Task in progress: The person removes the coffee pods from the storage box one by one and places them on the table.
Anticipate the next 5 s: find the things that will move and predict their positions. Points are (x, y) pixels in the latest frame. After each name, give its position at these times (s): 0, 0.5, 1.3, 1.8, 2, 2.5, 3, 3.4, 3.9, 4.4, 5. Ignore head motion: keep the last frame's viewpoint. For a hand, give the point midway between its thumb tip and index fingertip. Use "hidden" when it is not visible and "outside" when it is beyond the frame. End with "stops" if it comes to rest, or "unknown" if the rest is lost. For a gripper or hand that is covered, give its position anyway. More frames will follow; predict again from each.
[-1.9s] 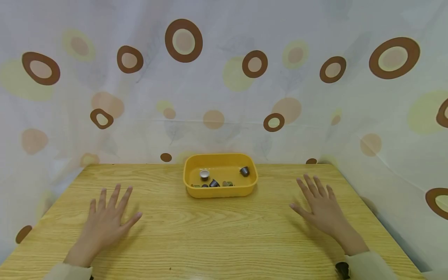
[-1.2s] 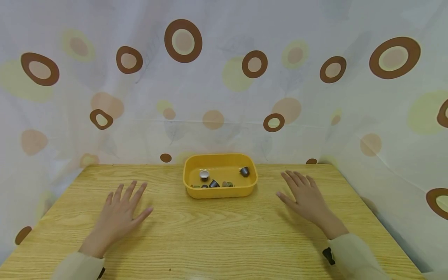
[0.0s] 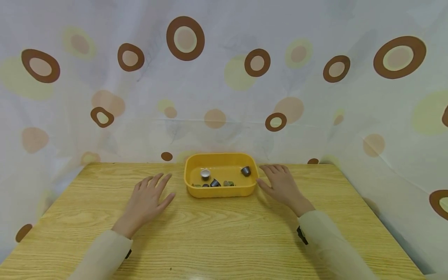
yellow plastic storage box: (221, 175) (221, 175) (221, 175) (221, 175) (221, 175) (222, 177) (221, 180) (221, 183) (220, 186) (220, 191) (220, 197)
dark coffee pod with silver lid: (246, 171) (246, 171) (246, 171) (246, 171) (246, 171) (246, 173) (246, 175) (247, 179) (247, 182) (247, 186) (248, 191)
dark coffee pod with silver lid: (205, 175) (205, 175) (205, 175) (205, 175) (205, 175) (205, 176) (205, 179) (205, 181) (204, 185) (203, 189) (202, 194)
left hand: (180, 183) (188, 175) (197, 174) (197, 176) (197, 176) (196, 177) (196, 180) (195, 183) (194, 187) (192, 191) (191, 197)

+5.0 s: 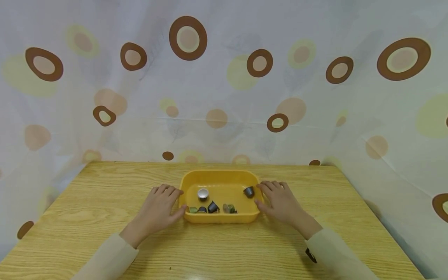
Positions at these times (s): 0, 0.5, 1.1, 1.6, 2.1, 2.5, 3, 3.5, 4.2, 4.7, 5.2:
left hand: (192, 197) (191, 202) (190, 204) (190, 202) (191, 194) (190, 188) stops
right hand: (260, 191) (260, 195) (261, 197) (260, 197) (259, 191) (254, 185) (248, 185) (248, 187) (246, 191) (247, 193) (249, 196)

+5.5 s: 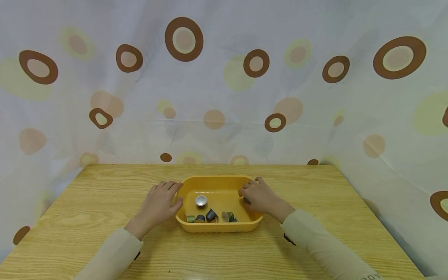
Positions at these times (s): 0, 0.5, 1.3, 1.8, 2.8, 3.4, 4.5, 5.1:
dark coffee pod with silver lid: (248, 200) (248, 201) (248, 201) (247, 201) (248, 201) (247, 201) (245, 196) (245, 191)

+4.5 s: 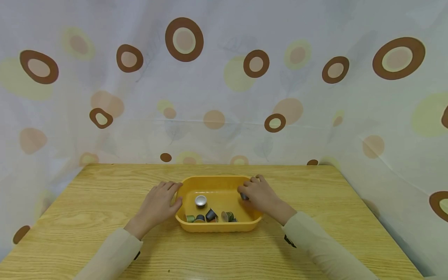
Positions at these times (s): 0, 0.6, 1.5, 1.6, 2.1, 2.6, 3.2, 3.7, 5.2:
dark coffee pod with silver lid: (244, 196) (245, 191) (252, 182) (254, 182) (263, 180) (270, 182) (271, 187) (270, 192) (271, 196)
right hand: (245, 195) (246, 191) (253, 181) (254, 181) (263, 179) (270, 181) (272, 185) (272, 190) (273, 195)

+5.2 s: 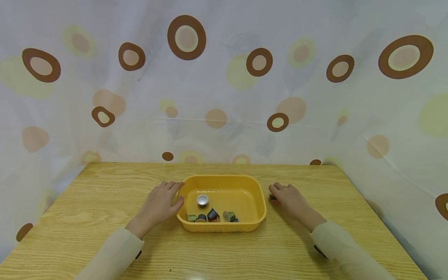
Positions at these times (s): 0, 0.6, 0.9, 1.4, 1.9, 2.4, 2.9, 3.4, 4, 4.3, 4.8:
right hand: (275, 196) (275, 195) (273, 194) (273, 195) (274, 195) (272, 187) (261, 183) (246, 186) (231, 194) (226, 195) (219, 197)

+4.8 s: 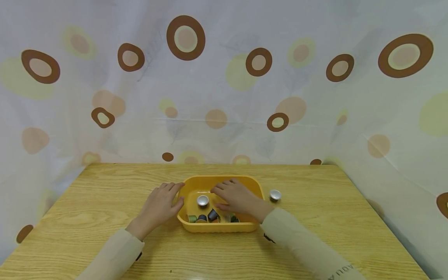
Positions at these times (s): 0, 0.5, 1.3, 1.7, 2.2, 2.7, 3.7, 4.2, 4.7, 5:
dark coffee pod with silver lid: (203, 201) (203, 201) (203, 201) (202, 202) (202, 202) (204, 202) (219, 196) (229, 192) (239, 189) (246, 187)
right hand: (219, 197) (213, 197) (208, 199) (207, 201) (207, 202) (208, 201) (221, 195) (230, 192) (241, 190) (247, 187)

